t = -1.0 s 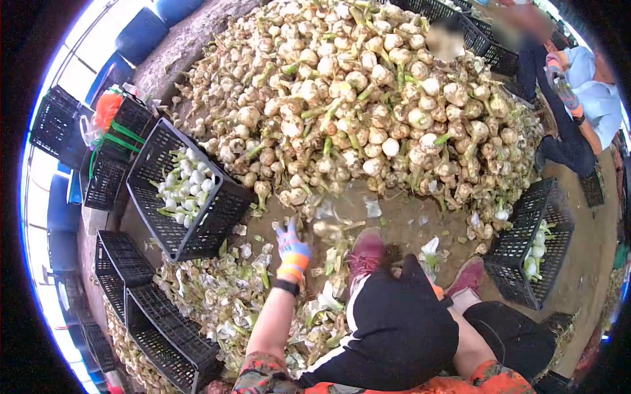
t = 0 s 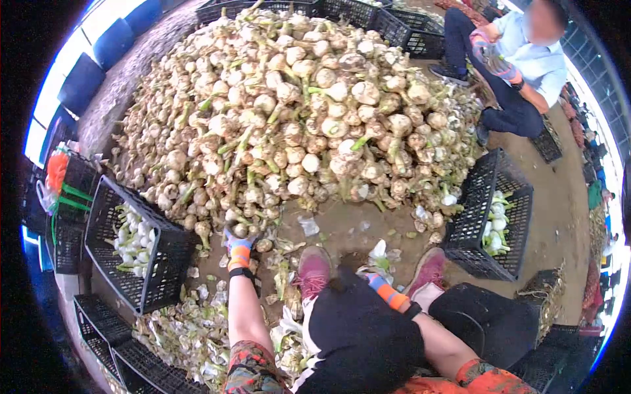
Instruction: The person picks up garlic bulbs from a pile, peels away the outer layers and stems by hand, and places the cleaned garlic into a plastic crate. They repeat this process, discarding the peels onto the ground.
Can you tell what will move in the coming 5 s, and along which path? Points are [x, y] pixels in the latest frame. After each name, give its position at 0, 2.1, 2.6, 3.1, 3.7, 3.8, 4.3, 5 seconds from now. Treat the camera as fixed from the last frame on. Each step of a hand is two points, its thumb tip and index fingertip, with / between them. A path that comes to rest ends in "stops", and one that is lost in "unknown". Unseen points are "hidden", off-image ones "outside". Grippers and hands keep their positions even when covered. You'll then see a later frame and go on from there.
white peeled garlic bulb: [449, 199] [449, 199] [439, 202] [455, 213] hidden hidden hidden hidden
left hand: [259, 236]/[223, 225] [193, 254]/[177, 243] [316, 213]/[303, 186] [420, 228]/[431, 213] [469, 128]/[479, 117] [483, 142]/[490, 131] [427, 254]/[432, 227] [429, 241]/[421, 226]
right hand: [354, 285]/[351, 280] [471, 219]/[463, 218] [442, 209]/[447, 211] [425, 225]/[429, 210] [422, 248]/[421, 237] [420, 243]/[421, 233] [426, 253]/[425, 242] [451, 243]/[433, 237]

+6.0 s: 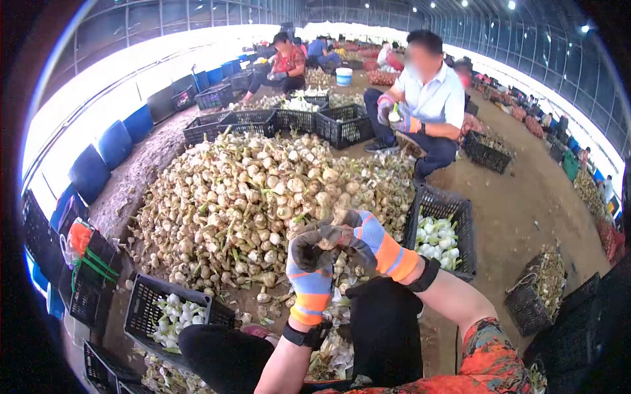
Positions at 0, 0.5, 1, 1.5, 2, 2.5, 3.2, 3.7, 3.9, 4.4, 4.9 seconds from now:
small garlic bulb with dry stem: [328, 239] [264, 283] [285, 288] [293, 299] [303, 308] [290, 290] [176, 286] hidden hidden hidden hidden
left hand: [336, 247]/[320, 234] [261, 301]/[244, 284] [284, 293]/[275, 277] [301, 307]/[293, 283] [305, 315]/[305, 286] [283, 296]/[282, 286] [192, 303]/[198, 293] [280, 303]/[274, 287] [281, 299]/[268, 281] [287, 309]/[273, 287] [290, 307]/[276, 288]
right hand: [333, 231]/[327, 224] [276, 290]/[273, 275] [302, 290]/[300, 278] [335, 293]/[334, 287] [311, 304]/[311, 292] [309, 286]/[313, 275] [305, 326]/[299, 321] [289, 304]/[282, 300] [286, 298]/[284, 288] [296, 293]/[295, 283] [304, 305]/[303, 291]

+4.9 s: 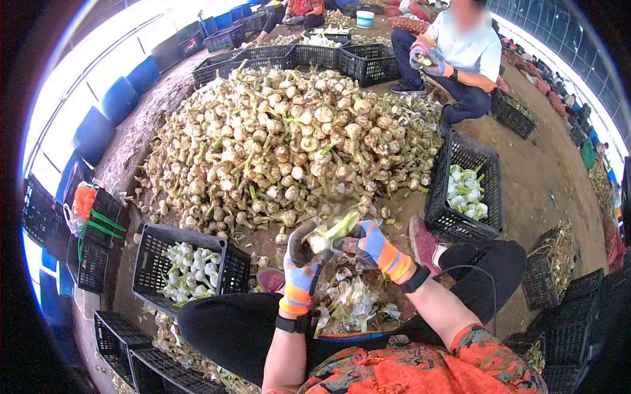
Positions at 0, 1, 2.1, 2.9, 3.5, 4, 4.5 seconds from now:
garlic bulb with green stem: [320, 241] [321, 247] [307, 245] hidden hidden hidden hidden
left hand: [328, 250]/[310, 226] [336, 257]/[319, 225] [298, 240]/[302, 230] [277, 237]/[269, 231] [326, 244]/[306, 222] [338, 250]/[311, 225] [321, 240]/[319, 226]
right hand: [339, 246]/[337, 230] [360, 236]/[360, 224] [356, 226]/[355, 223] [328, 250]/[332, 245] [323, 230]/[323, 220] [338, 238]/[339, 220] [352, 236]/[347, 224]

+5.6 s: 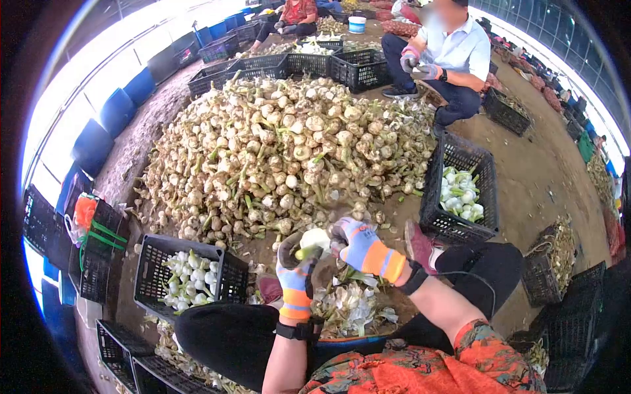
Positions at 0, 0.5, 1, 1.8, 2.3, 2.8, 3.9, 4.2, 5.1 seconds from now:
large garlic bulb with long green stem: [314, 242] [311, 249] [354, 230] hidden hidden hidden hidden hidden hidden
garlic bulb with pale green stem: hidden hidden hidden hidden hidden hidden [303, 245] [313, 252] [319, 255]
left hand: [317, 254]/[298, 236] [290, 250]/[290, 237] [328, 229]/[314, 201] [375, 234]/[380, 215] [381, 301]/[386, 278] [368, 316]/[384, 280] [287, 243]/[307, 237] [322, 261]/[298, 240] [310, 253]/[304, 245]
right hand: [331, 250]/[335, 233] [357, 238]/[365, 226] [382, 215]/[367, 211] [389, 233]/[383, 235] [445, 261]/[439, 266] [379, 251]/[379, 252] [311, 256]/[302, 236] [333, 238]/[327, 230] [343, 254]/[338, 235]

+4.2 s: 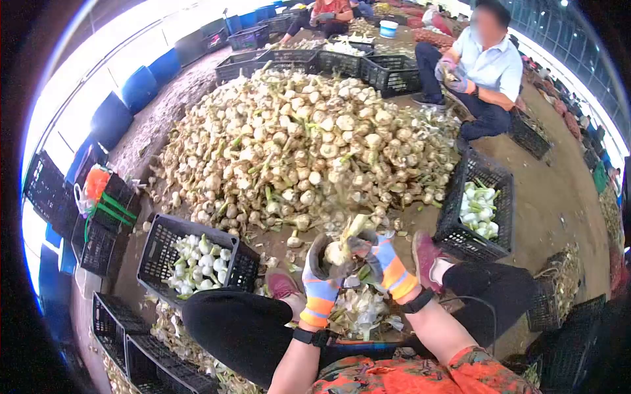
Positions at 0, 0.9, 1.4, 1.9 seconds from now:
garlic bulb with pale green stem: [337, 252] [341, 255] [340, 254] [340, 269]
left hand: [346, 262]/[324, 239] [334, 253]/[327, 243] [347, 260]/[334, 241] [352, 281]/[336, 250]
right hand: [359, 240]/[353, 232] [364, 257]/[361, 237] [367, 257]/[364, 242] [388, 243]/[388, 236]

